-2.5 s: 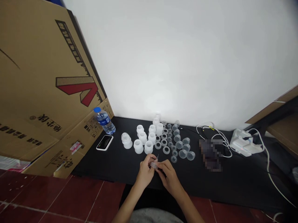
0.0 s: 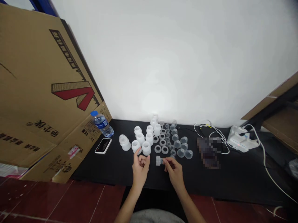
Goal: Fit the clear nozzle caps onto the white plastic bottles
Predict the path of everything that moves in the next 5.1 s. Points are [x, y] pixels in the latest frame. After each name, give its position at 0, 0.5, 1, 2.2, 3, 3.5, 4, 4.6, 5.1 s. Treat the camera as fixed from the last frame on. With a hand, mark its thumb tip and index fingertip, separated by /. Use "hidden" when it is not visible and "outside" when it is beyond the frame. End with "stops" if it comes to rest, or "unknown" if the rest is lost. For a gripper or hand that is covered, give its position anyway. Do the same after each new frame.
white plastic bottle: [146, 149] [151, 150] [162, 149] [148, 160] stops
left hand: [149, 156]/[141, 148] [154, 154]/[148, 150] [153, 154]/[151, 150] [143, 162]/[140, 153] [143, 160]/[141, 152] [142, 159]/[140, 153] [141, 158]/[139, 155] [142, 160]/[140, 153] [143, 163]/[141, 154]
right hand: [164, 160]/[163, 161] [164, 160]/[163, 160] [166, 159]/[165, 160] [170, 158]/[168, 158] [164, 161]/[163, 160] [164, 163]/[163, 162] [163, 163]/[162, 163] [164, 162]/[163, 161] [166, 159]/[167, 170]

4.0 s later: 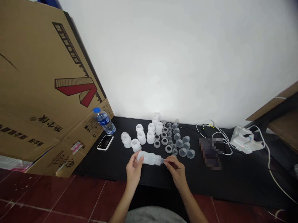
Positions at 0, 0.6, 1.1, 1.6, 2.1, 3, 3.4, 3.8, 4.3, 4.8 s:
white plastic bottle: [148, 159] [149, 158] [150, 158] [151, 159] [150, 160] [151, 162] [152, 162] stops
left hand: [142, 156]/[141, 152] [144, 158]/[142, 151] [145, 161]/[143, 152] [146, 162]/[143, 153] [146, 162]/[144, 153] [147, 160]/[147, 158] [148, 164]/[147, 157] [150, 167]/[148, 159] [150, 164]/[150, 157] [151, 167]/[150, 158]
right hand: [165, 162]/[164, 162] [166, 161]/[165, 160] [168, 158]/[168, 168] [169, 158]/[169, 169] [160, 167]/[161, 158] [161, 167]/[161, 158] [162, 166]/[162, 157] stops

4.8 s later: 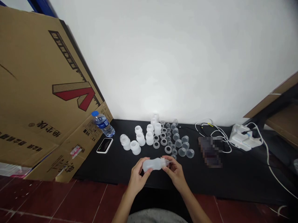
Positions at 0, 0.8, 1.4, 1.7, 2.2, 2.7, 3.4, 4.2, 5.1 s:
clear nozzle with screw collar: [164, 163] [157, 153] [157, 156] [158, 157] [158, 157] [158, 159] [157, 162] [158, 163] [150, 167]
white plastic bottle: [153, 164] [147, 156] [146, 158] [146, 158] [147, 158] [147, 159] [146, 160] [147, 160] [148, 169]
clear dome cap: [182, 152] [182, 152] [181, 158] [183, 154] [166, 156] [162, 159] [160, 163] [161, 164] [151, 166]
left hand: [150, 168]/[150, 160] [143, 161]/[140, 153] [143, 160]/[139, 153] [143, 161]/[140, 153] [143, 161]/[140, 153] [143, 160]/[141, 153] [142, 161]/[140, 152] [143, 161]/[141, 152] [153, 167]/[152, 159]
right hand: [163, 166]/[163, 158] [183, 156]/[185, 151] [183, 155]/[186, 159] [187, 156]/[188, 156] [171, 156]/[170, 156] [167, 160]/[166, 159] [164, 165]/[164, 165] [163, 166]/[164, 167] [161, 170]/[157, 167]

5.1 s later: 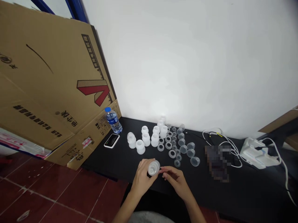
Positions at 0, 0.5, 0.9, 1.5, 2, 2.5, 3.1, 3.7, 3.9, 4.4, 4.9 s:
clear nozzle with screw collar: [154, 168] [135, 154] [129, 147] stops
white plastic bottle: [152, 170] [138, 158] [133, 151] stops
clear dome cap: [154, 167] [135, 153] [128, 146] stops
translucent screw collar ring: [172, 154] [172, 154] [172, 154] [172, 154] [172, 154] [171, 156] [161, 156] [163, 158] [166, 161] [166, 161] [162, 161]
clear nozzle tip: [177, 164] [177, 164] [177, 164] [177, 164] [174, 162] [174, 163] [169, 164] [166, 165] [167, 164] [166, 159] [163, 159]
left hand: [156, 169]/[156, 161] [141, 161]/[133, 154] [135, 155]/[127, 149] [142, 150]/[140, 142] [147, 151]/[144, 145] [169, 161]/[173, 158] [161, 160]/[161, 160] [161, 157]/[162, 157] [164, 161]/[165, 161] [166, 163]/[165, 161] [162, 161]/[163, 160]
right hand: [164, 174]/[161, 169] [166, 168]/[162, 167] [169, 165]/[166, 165] [178, 162]/[176, 161] [175, 162]/[174, 159] [175, 164]/[174, 164] [172, 162]/[170, 163] [167, 164]/[166, 163] [168, 163]/[168, 164] [168, 164]/[169, 161] [165, 166]/[166, 163]

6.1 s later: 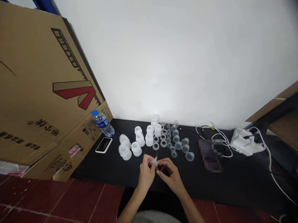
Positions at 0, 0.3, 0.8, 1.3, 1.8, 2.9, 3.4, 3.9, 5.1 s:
white plastic bottle: [136, 149] [136, 149] [136, 149] [136, 149] [136, 149] [148, 155] [148, 156] [147, 156] [145, 157]
translucent screw collar ring: [154, 162] [153, 162] [153, 160] [158, 164] [158, 160] [164, 157] [160, 158] [158, 159] [156, 160]
clear nozzle tip: [156, 160] [154, 159] [155, 157] [161, 163] [161, 161] [167, 158] [164, 159] [161, 161] [160, 162]
left hand: [155, 160]/[153, 161] [155, 159]/[152, 161] [154, 158]/[155, 155] [158, 163]/[158, 158] [140, 157]/[131, 146] [145, 160]/[141, 153] [144, 157]/[142, 150] [144, 157]/[142, 148] [142, 156]/[141, 151]
right hand: [158, 171]/[158, 165] [157, 173]/[156, 165] [161, 166]/[160, 165] [162, 164]/[163, 165] [163, 160]/[162, 164] [170, 156]/[167, 163] [166, 159]/[164, 160] [163, 162]/[162, 160] [162, 163]/[161, 163]

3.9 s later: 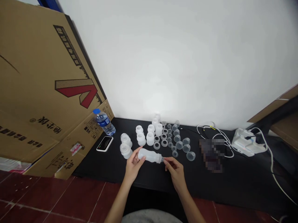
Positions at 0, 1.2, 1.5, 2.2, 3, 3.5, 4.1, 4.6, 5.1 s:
white plastic bottle: [148, 155] [147, 157] [147, 157] [148, 157] [149, 159] [151, 160] [150, 160] [151, 161] [149, 163]
translucent screw collar ring: [159, 159] [157, 160] [157, 160] [159, 160] [160, 162] [162, 164] [161, 161] [162, 162] [160, 163]
left hand: [145, 156]/[143, 147] [143, 155]/[142, 150] [144, 155]/[141, 153] [145, 157]/[143, 151] [147, 160]/[144, 152] [148, 163]/[147, 151] [148, 158]/[148, 154] [148, 163]/[148, 152] [150, 161]/[150, 160]
right hand: [165, 161]/[163, 160] [163, 163]/[163, 162] [163, 163]/[163, 162] [165, 161]/[164, 164] [159, 168]/[162, 156] [163, 163]/[162, 165] [161, 165]/[161, 156] [161, 167]/[162, 159] [160, 168]/[162, 157]

